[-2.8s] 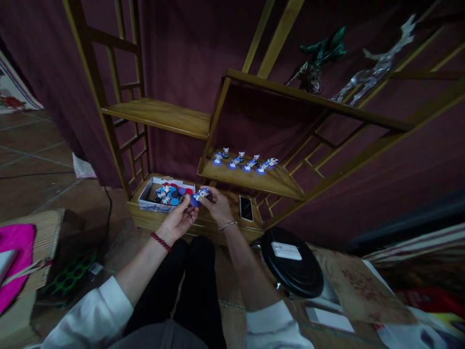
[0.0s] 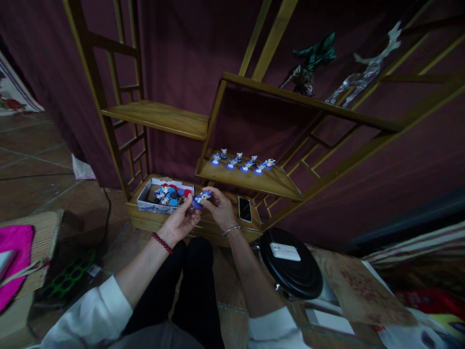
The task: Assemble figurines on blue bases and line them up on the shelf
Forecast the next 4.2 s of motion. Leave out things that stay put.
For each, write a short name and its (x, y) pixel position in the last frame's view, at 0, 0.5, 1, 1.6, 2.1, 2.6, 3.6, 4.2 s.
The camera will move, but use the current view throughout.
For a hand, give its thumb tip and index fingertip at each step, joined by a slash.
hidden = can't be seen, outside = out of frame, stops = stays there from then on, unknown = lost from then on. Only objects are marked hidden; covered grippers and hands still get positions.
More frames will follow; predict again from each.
blue-hatted figurine on blue base: (201, 199) (196, 202) (202, 202) (204, 203) (204, 202) (207, 200) (208, 200) (212, 201)
left hand: (192, 196)/(195, 198) (189, 199)/(190, 205) (193, 199)/(196, 203) (195, 199)/(199, 204) (194, 196)/(200, 202) (196, 198)/(199, 201) (199, 202)/(204, 202) (203, 203)/(206, 203)
right hand: (201, 201)/(202, 191) (198, 205)/(198, 196) (203, 204)/(204, 195) (205, 206)/(204, 196) (206, 204)/(207, 193) (208, 202)/(210, 192) (210, 201)/(212, 191) (213, 202)/(213, 193)

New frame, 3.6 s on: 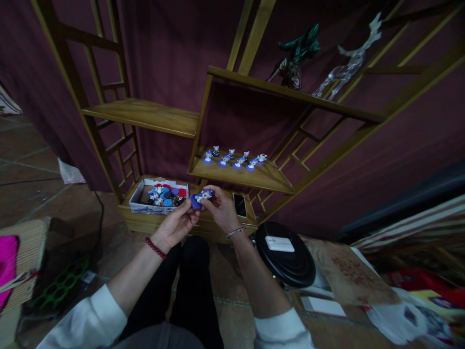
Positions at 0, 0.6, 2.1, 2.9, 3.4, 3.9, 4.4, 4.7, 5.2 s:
blue-hatted figurine on blue base: (201, 199) (204, 199) (190, 212) (188, 211) (197, 211) (205, 209) (205, 210) (203, 209) (197, 210)
left hand: (192, 202)/(196, 201) (196, 202)/(199, 202) (184, 216)/(186, 211) (183, 212)/(186, 210) (192, 212)/(195, 210) (198, 211)/(204, 210) (196, 208)/(202, 207) (194, 208)/(198, 207) (190, 210)/(194, 209)
right hand: (202, 200)/(204, 190) (205, 201)/(205, 192) (192, 214)/(188, 205) (188, 212)/(185, 203) (198, 212)/(195, 202) (209, 212)/(203, 198) (209, 211)/(205, 200) (205, 210)/(201, 200) (199, 211)/(193, 202)

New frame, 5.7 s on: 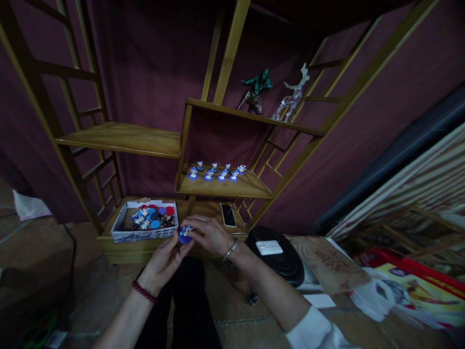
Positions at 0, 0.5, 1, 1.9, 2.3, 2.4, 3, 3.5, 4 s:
blue-hatted figurine on blue base: (185, 234) (187, 236) (196, 231) (205, 227) (198, 224) (197, 224) (204, 230) stops
left hand: (177, 233)/(182, 230) (179, 236)/(183, 233) (191, 232)/(193, 227) (204, 219)/(206, 218) (197, 217)/(200, 217) (196, 217)/(198, 218) (203, 223)/(206, 224) stops
right hand: (187, 233)/(179, 227) (189, 235)/(182, 227) (199, 231)/(191, 222) (207, 230)/(201, 218) (209, 210)/(204, 196) (215, 190)/(210, 181) (216, 167)/(211, 162) (216, 169)/(213, 168) (212, 168)/(209, 163)

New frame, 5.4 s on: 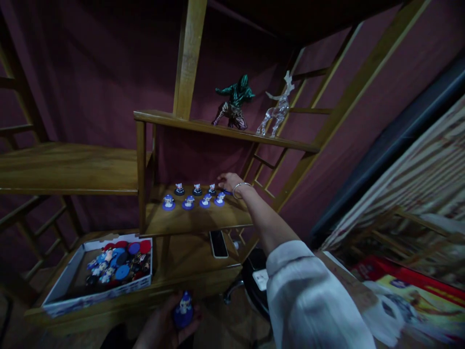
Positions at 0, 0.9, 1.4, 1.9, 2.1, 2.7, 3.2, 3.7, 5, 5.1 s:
blue-hatted figurine on blue base: (184, 310) (196, 324) (194, 319) (192, 320) (193, 325) (178, 321) (177, 321) (177, 323) (166, 319) (165, 322)
left hand: (185, 297)/(187, 296) (199, 306)/(197, 306) (198, 305)/(197, 305) (194, 304)/(195, 306) (193, 308)/(195, 311) (178, 308)/(180, 306) (176, 307)/(178, 305) (175, 308)/(179, 307) (166, 304)/(171, 305) (166, 304)/(170, 305)
right hand: (220, 185)/(218, 180) (219, 204)/(218, 195) (220, 203)/(218, 195) (220, 200)/(219, 185) (209, 200)/(206, 189) (204, 207)/(201, 201) (206, 208)/(203, 201) (194, 204)/(190, 191) (175, 205)/(171, 191) (167, 206)/(164, 192)

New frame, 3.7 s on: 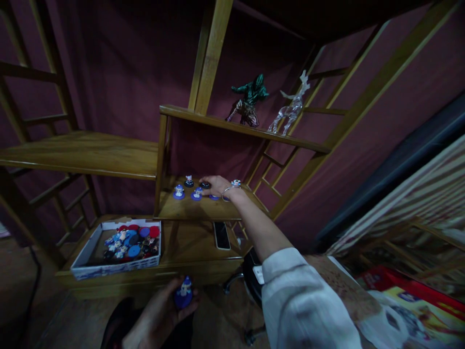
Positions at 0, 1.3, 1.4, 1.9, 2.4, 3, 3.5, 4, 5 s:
blue-hatted figurine on blue base: (184, 292) (175, 287) (174, 289) (171, 288) (173, 288) (173, 288) (162, 285) outside outside
left hand: (183, 280)/(186, 280) (176, 276)/(179, 277) (175, 275)/(178, 277) (172, 275)/(174, 276) (174, 275)/(176, 277) (175, 275)/(177, 277) (162, 272)/(168, 271) (144, 341)/(152, 338) outside
right hand: (203, 194)/(199, 182) (185, 194)/(182, 181) (179, 195)/(176, 182) (182, 197)/(178, 189) (180, 197)/(175, 186) (178, 196)/(173, 180) (162, 257)/(162, 238) outside/(146, 333) outside

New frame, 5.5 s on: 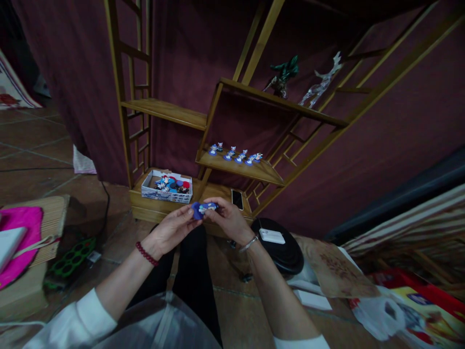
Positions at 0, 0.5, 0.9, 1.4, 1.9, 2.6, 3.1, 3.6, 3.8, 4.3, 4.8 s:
left hand: (195, 212)/(199, 207) (197, 206)/(201, 204) (198, 204)/(202, 203) (197, 203)/(201, 203) (195, 202)/(199, 203) (196, 211)/(200, 209) (196, 214)/(198, 212) (197, 215)/(198, 212) (198, 216)/(197, 212) (199, 215)/(201, 211) (200, 210)/(202, 205)
right hand: (206, 211)/(203, 203) (208, 208)/(206, 199) (208, 205)/(206, 197) (206, 203)/(204, 196) (205, 203)/(203, 196) (202, 212)/(199, 207) (201, 214)/(197, 211) (201, 214)/(197, 212) (201, 214)/(198, 212) (202, 213)/(200, 211) (203, 209)/(200, 207)

